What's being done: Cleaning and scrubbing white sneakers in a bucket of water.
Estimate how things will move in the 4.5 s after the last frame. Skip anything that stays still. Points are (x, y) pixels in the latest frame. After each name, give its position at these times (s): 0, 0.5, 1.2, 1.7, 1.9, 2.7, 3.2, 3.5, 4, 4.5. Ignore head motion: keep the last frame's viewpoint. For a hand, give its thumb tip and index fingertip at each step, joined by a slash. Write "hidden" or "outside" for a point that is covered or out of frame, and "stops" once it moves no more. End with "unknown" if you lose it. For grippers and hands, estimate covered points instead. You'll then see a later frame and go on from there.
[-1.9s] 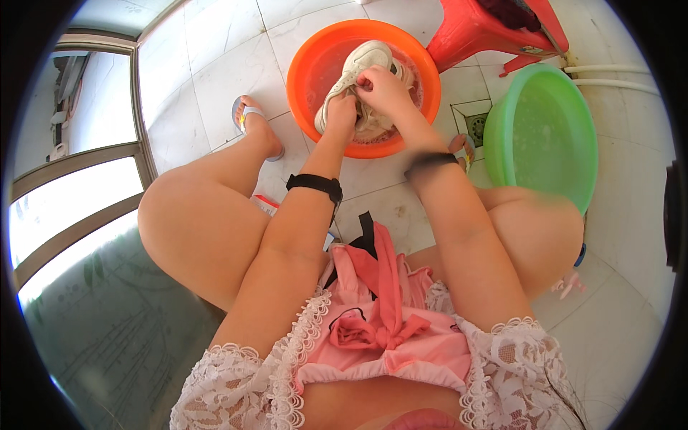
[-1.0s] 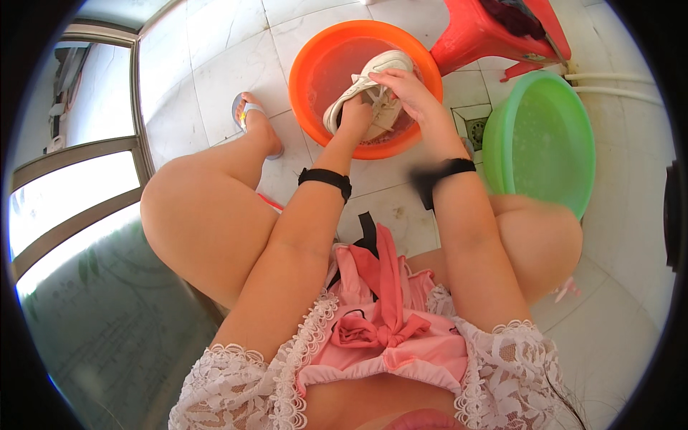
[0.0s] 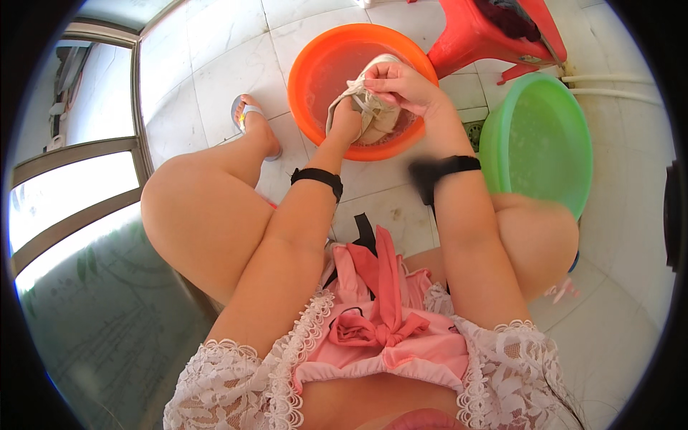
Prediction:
white sneaker: (365, 95) (370, 86) (368, 89) (369, 90) (379, 91) (366, 101) (367, 101) (366, 104) (371, 89) (376, 90)
white shoelace: (365, 97) (362, 62) (398, 92) (354, 94) (366, 85) (340, 75) (335, 78) (329, 90) (346, 92) (356, 98)
right hand: (363, 83)/(367, 90) (368, 26)/(353, 38) (411, 67)/(420, 63) (350, 103)/(357, 103) (359, 96)/(365, 104) (348, 72)/(332, 60) (309, 59)/(301, 48) (348, 77)/(350, 76) (368, 97)/(371, 92) (373, 105)/(374, 104)

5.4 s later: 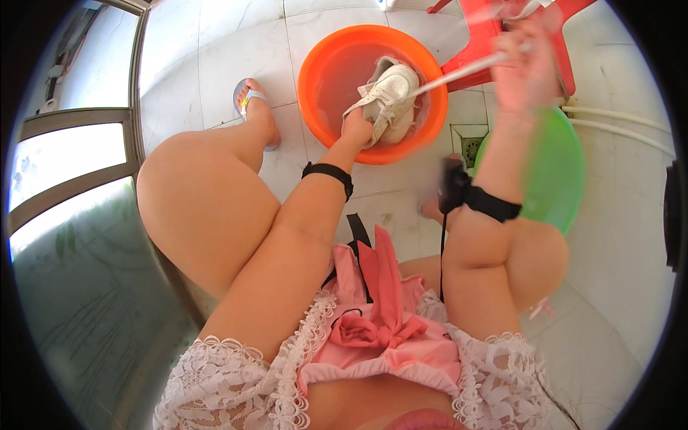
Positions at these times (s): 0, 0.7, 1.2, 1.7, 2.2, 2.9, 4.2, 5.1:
white sneaker: (386, 97) (378, 96) (381, 98) (385, 102) (385, 107) (383, 85) (356, 90) (371, 98)
white shoelace: (439, 83) (382, 93) (397, 95) (377, 110) (397, 92) (401, 65) (389, 54) (364, 100)
left hand: (367, 120)/(367, 105) (365, 122)/(365, 112) (367, 122)/(367, 113) (370, 123)/(376, 111) (368, 118)/(376, 108) (408, 85)/(397, 95) (327, 79)/(345, 89) (348, 103)/(364, 104)
right hand: (548, 26)/(535, 20) (378, 107)/(383, 104) (396, 100)/(402, 97) (373, 109)/(382, 121) (392, 83)/(398, 83) (403, 58)/(393, 53) (393, 62)/(402, 85) (380, 102)/(382, 99)

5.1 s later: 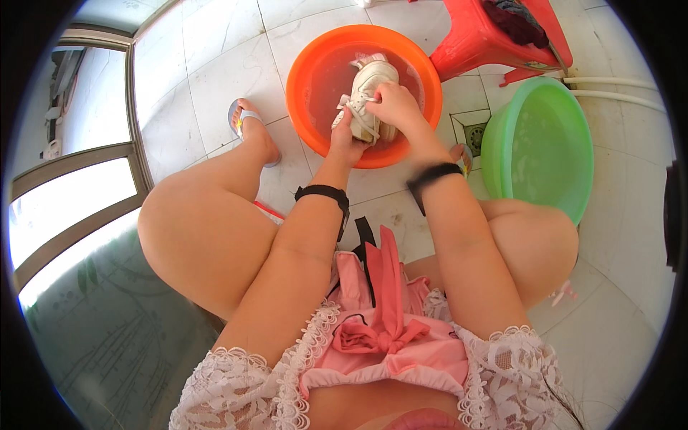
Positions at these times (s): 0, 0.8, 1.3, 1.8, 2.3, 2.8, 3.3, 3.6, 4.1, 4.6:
white shoelace: (360, 101) (360, 103) (369, 101) (363, 101) (355, 111) (362, 87) (381, 81) (362, 103) (368, 96) (370, 105)
left hand: (345, 106)/(361, 104) (340, 105)/(366, 101) (343, 102)/(365, 100) (338, 101)/(362, 99) (330, 105)/(355, 101) (333, 105)/(354, 99) (343, 107)/(359, 101) (346, 107)/(362, 102) (348, 107)/(362, 102) (343, 104)/(360, 97)
right hand: (376, 101)/(379, 97) (370, 104)/(378, 103) (374, 96)/(379, 100) (366, 102)/(372, 95) (358, 109)/(364, 114) (377, 52)/(367, 66) (370, 71)/(368, 43) (364, 99)/(371, 94) (378, 98)/(382, 96) (386, 130)/(399, 130)

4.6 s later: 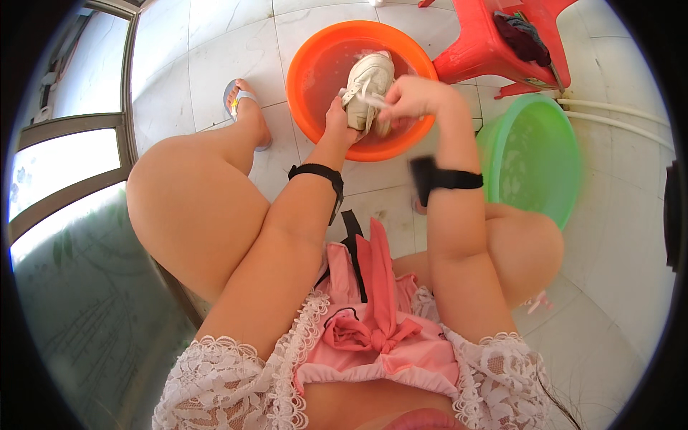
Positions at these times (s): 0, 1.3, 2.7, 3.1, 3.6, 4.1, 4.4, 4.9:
white sneaker: (368, 90) (365, 87) (360, 100) (364, 84) (355, 84) (363, 76) (368, 86) (363, 85)
white shoelace: (369, 98) (378, 79) (347, 99) (361, 88) (374, 72) (398, 89) (414, 46) (374, 93)
left hand: (339, 96)/(357, 91) (348, 81)/(360, 83) (339, 88)/(357, 83) (337, 87)/(357, 78) (329, 86)/(346, 78) (332, 77)/(351, 71) (326, 86)/(343, 83) (333, 88)/(352, 84)
right hand: (383, 124)/(395, 126) (381, 85)/(389, 89) (349, 72)/(346, 82) (372, 100)/(374, 98) (382, 50)/(389, 72) (424, 45)/(407, 32) (459, 32)/(451, 11) (387, 90)/(380, 88)

